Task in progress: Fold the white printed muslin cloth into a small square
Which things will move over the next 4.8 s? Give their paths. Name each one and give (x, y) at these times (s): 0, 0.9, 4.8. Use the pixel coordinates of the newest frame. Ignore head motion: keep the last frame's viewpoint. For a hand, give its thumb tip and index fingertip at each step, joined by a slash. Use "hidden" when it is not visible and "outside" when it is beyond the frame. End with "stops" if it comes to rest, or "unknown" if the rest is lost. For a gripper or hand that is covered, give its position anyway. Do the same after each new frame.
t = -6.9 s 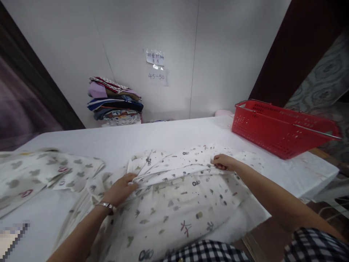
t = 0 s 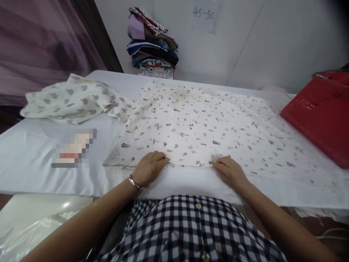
white printed muslin cloth: (199, 130) (197, 129) (200, 121)
left hand: (166, 163)/(169, 162) (168, 166)/(169, 167) (135, 87)/(131, 88)

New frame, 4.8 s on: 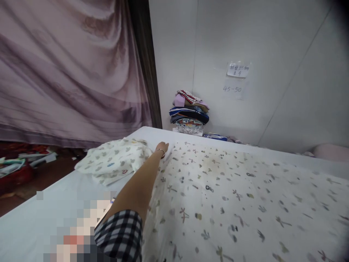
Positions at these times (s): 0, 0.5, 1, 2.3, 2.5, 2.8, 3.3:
white printed muslin cloth: (245, 200) (248, 201) (251, 228) outside outside (256, 256) (250, 259)
left hand: (171, 146)/(168, 145) (185, 160)/(180, 154) (150, 200)/(145, 205) outside outside outside outside

